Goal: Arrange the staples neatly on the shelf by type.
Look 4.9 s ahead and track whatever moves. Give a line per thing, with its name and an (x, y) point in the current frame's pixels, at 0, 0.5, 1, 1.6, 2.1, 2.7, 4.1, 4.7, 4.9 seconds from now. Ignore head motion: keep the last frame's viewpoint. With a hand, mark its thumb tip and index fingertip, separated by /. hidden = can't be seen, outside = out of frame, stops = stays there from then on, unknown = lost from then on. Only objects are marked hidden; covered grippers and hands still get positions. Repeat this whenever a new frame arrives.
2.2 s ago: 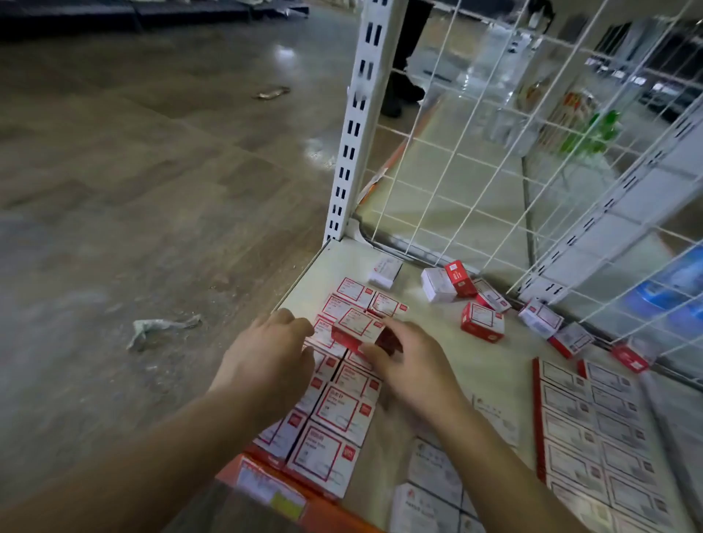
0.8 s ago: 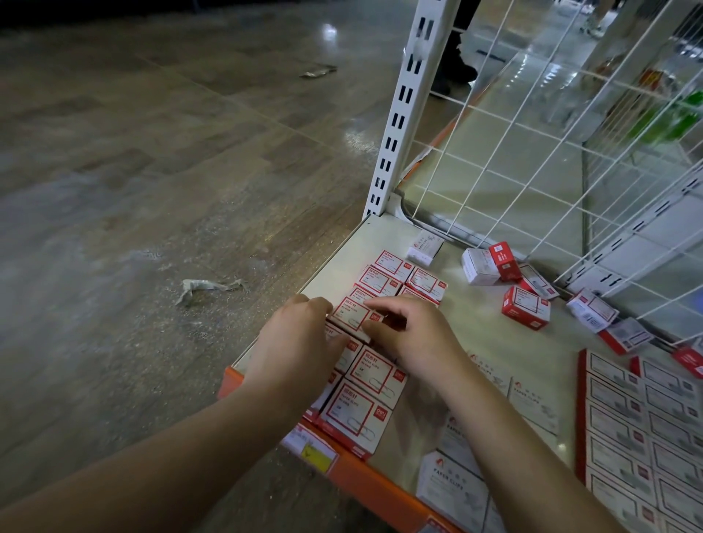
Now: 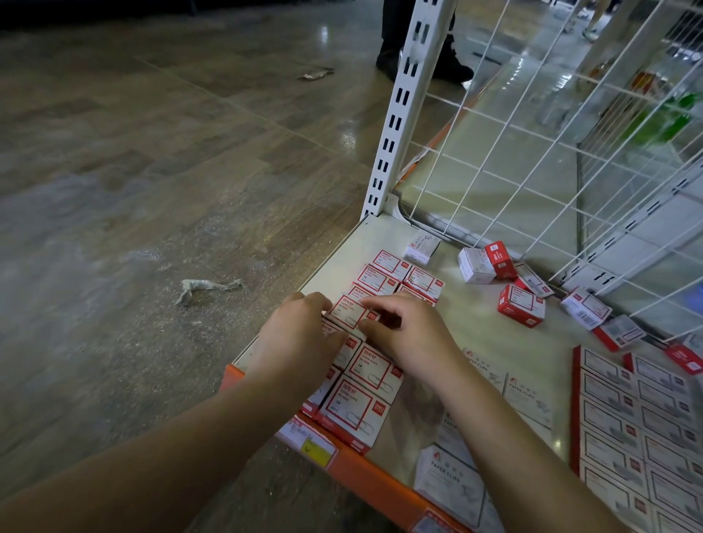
red and white paper clip box: (522, 304) (522, 304) (522, 304) (524, 302) (514, 310) (498, 304) (479, 289) (445, 257) (430, 246)
left hand: (346, 315)/(334, 287) (370, 308)/(363, 270) (446, 331)/(440, 323) (448, 300)/(440, 295) (450, 304)/(443, 294) (481, 290)/(466, 280) (419, 274)/(419, 268) (403, 265)/(405, 263) (399, 269)/(410, 262)
right hand: (357, 312)/(355, 287) (406, 317)/(399, 295) (530, 349)/(524, 320) (528, 311)/(525, 289) (520, 326)/(521, 328) (496, 323)/(509, 288) (483, 309)/(491, 276) (447, 266)/(455, 245) (431, 255)/(437, 238)

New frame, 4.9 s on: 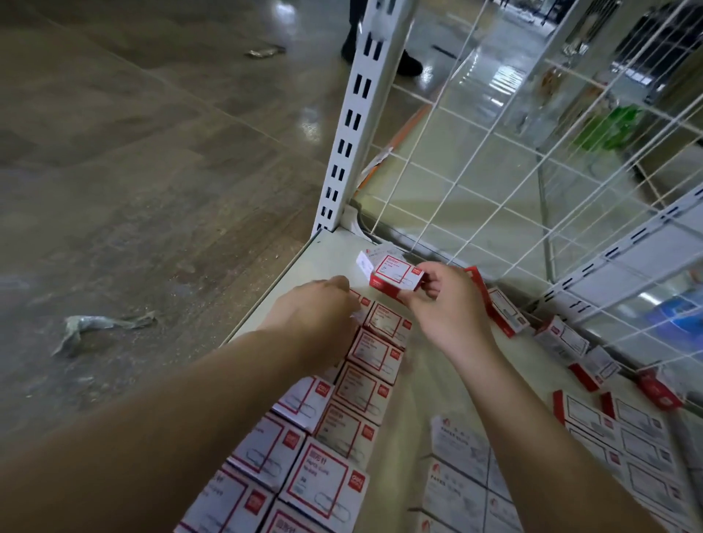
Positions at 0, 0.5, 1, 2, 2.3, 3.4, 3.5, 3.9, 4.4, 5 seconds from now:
red and white paper clip box: (397, 277) (371, 273) (364, 277) (363, 277) (364, 278) (364, 278) (364, 278) (363, 278) stops
left hand: (359, 311)/(372, 298) (340, 285)/(347, 278) (338, 280)/(352, 276) (341, 283)/(349, 281) (343, 286)/(351, 282) (352, 305)/(368, 290) (353, 304)/(367, 288) (346, 291)/(353, 284) (342, 289)/(349, 286) (354, 307)/(369, 296)
right hand: (397, 287)/(404, 266) (372, 284)/(380, 254) (374, 280)/(372, 265) (373, 282)/(368, 267) (385, 278)/(377, 267) (379, 305)/(374, 290) (379, 301)/(378, 276) (377, 300)/(363, 263) (374, 298)/(367, 263) (380, 311)/(375, 304)

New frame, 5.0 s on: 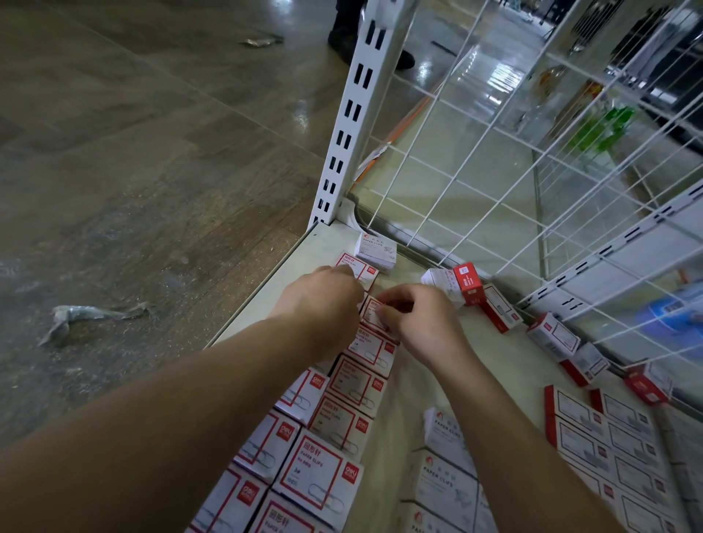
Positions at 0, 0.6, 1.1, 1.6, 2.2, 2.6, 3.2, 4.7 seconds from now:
white paper clip box: (376, 251) (376, 251) (376, 251) (388, 256) (466, 320) (510, 382) (506, 388) (456, 397)
left hand: (351, 300)/(365, 290) (360, 289)/(374, 264) (374, 285)/(381, 270) (377, 285)/(386, 266) (435, 311)/(424, 284) (486, 381)/(481, 350) (474, 382)/(473, 353) (450, 416)/(459, 390)
right hand: (376, 304)/(371, 298) (403, 275)/(399, 261) (381, 264)/(390, 230) (391, 266)/(403, 249) (477, 343)/(485, 302) (525, 414)/(538, 367) (522, 421)/(538, 380) (473, 406)/(465, 379)

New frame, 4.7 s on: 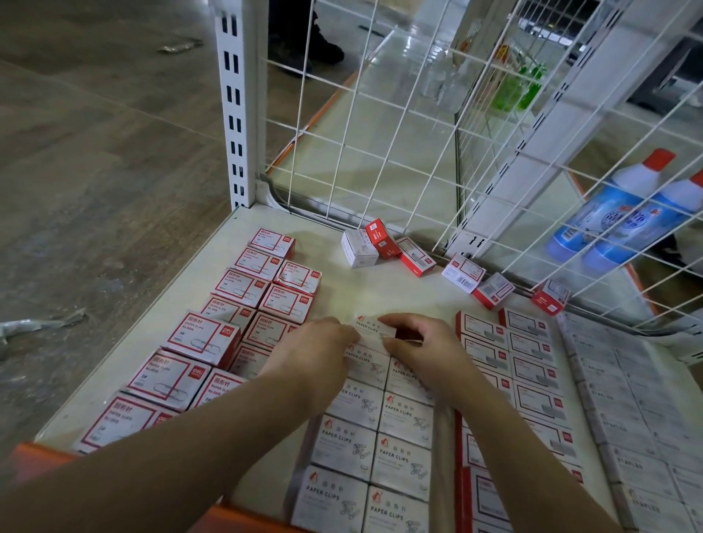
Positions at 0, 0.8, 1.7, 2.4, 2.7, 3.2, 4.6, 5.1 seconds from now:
white paper clip box: (358, 247) (358, 247) (358, 249) (352, 267) (351, 266) (389, 272) (427, 329) (420, 336)
left hand: (354, 343)/(367, 324) (354, 344)/(364, 324) (316, 273)/(322, 263) (314, 275)/(318, 265) (315, 275)/(321, 266) (349, 288)/(347, 265) (393, 335)/(399, 308) (393, 339)/(403, 318)
right hand: (383, 336)/(376, 316) (380, 337)/(373, 317) (357, 273)/(359, 242) (342, 281)/(363, 262) (340, 274)/(360, 268) (389, 287)/(399, 256) (438, 345)/(438, 314) (431, 343)/(431, 318)

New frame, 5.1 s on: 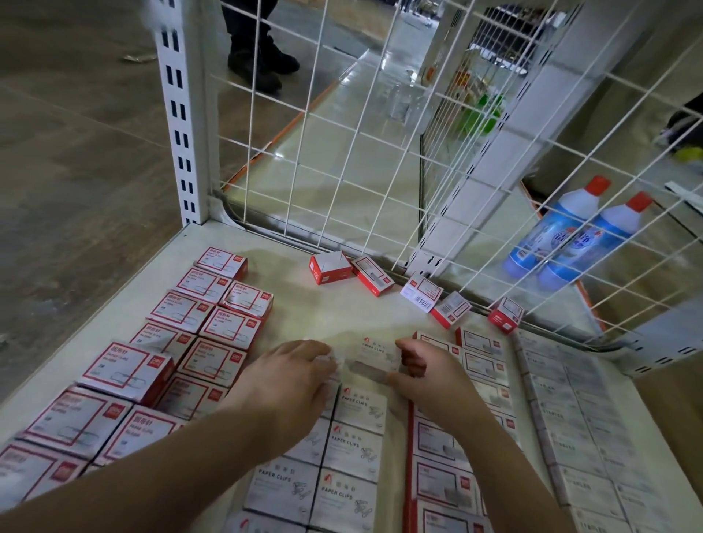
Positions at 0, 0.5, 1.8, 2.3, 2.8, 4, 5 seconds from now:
white paper clip box: (376, 358) (368, 365) (364, 372) stops
red and white paper clip box: (331, 267) (331, 267) (331, 267) (321, 274) (318, 284) (306, 332) (309, 333)
left hand: (341, 364)/(354, 341) (338, 365)/(353, 344) (282, 297)/(289, 278) (262, 293)/(268, 289) (262, 298)/(272, 282) (289, 316)/(296, 321) (306, 314)/(305, 290)
right hand: (383, 367)/(385, 339) (378, 359)/(372, 334) (346, 300)/(352, 265) (334, 280)/(337, 266) (323, 293)/(330, 274) (327, 327)/(323, 309) (322, 316)/(312, 290)

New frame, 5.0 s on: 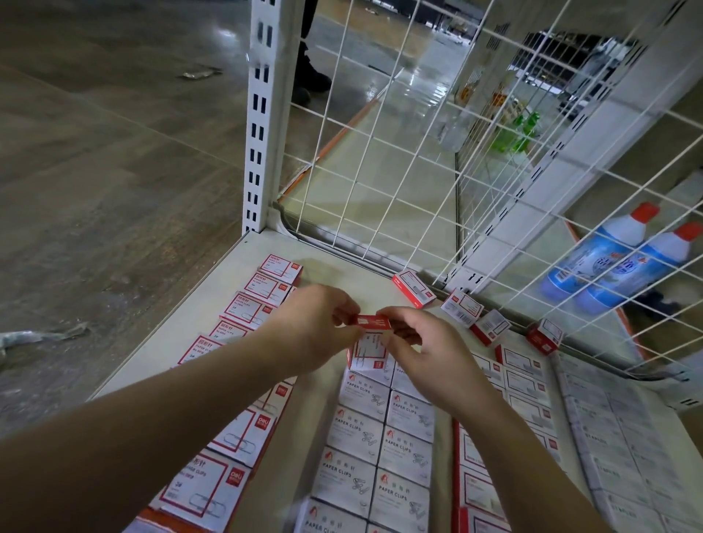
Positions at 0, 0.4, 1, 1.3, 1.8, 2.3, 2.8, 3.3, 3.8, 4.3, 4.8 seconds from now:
red and white paper clip box: (369, 341) (354, 325) (367, 317) (363, 321) (353, 300) (343, 277) (329, 285) (313, 281) stops
left hand: (368, 322)/(365, 300) (340, 297)/(340, 307) (345, 318)/(351, 301) (341, 322)/(346, 306) (294, 291)/(297, 275) (301, 288)/(311, 284) (297, 293)/(305, 290) (296, 298)/(306, 292) (297, 296)/(304, 290) (365, 315)/(372, 302) (395, 352)/(389, 348)
right hand: (381, 326)/(371, 300) (358, 361)/(365, 322) (372, 339)/(381, 300) (367, 344)/(378, 306) (356, 321)/(360, 294) (344, 287)/(345, 270) (333, 280)/(335, 266) (319, 285)/(316, 267) (317, 284)/(315, 267) (399, 309)/(405, 288) (422, 316)/(417, 310)

